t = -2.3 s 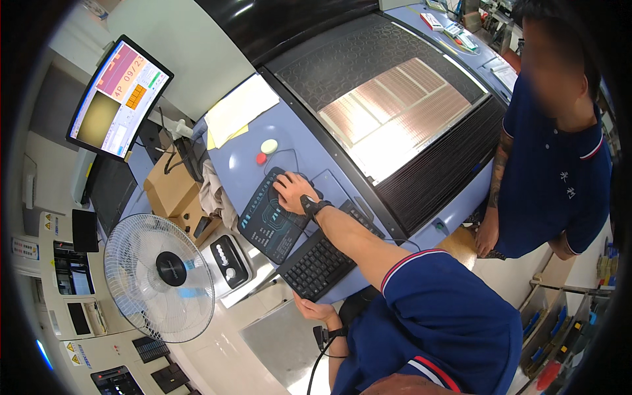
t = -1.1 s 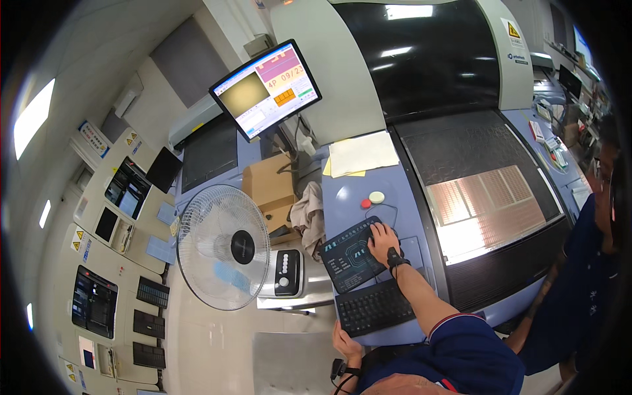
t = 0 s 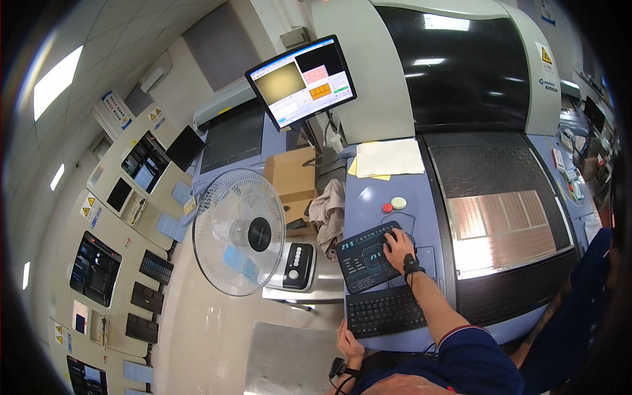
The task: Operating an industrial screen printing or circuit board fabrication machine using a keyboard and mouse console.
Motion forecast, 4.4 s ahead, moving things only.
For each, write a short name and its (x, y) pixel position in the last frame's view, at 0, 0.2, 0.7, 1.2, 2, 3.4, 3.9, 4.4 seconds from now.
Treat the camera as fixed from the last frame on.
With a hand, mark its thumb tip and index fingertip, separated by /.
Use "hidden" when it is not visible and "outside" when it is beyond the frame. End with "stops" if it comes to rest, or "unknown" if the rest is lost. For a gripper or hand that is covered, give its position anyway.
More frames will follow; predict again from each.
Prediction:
left hand: (347, 330)/(346, 320) (346, 330)/(346, 320) (349, 336)/(349, 327) (352, 342)/(351, 333) (351, 341)/(350, 332) (358, 345)/(356, 334) (344, 334)/(345, 324) (358, 337)/(357, 321)
right hand: (386, 244)/(387, 234) (386, 244)/(387, 234) (390, 250)/(391, 238) (394, 253)/(395, 241) (397, 255)/(396, 243) (394, 251)/(394, 240) (387, 241)/(389, 229) (457, 268)/(466, 259)

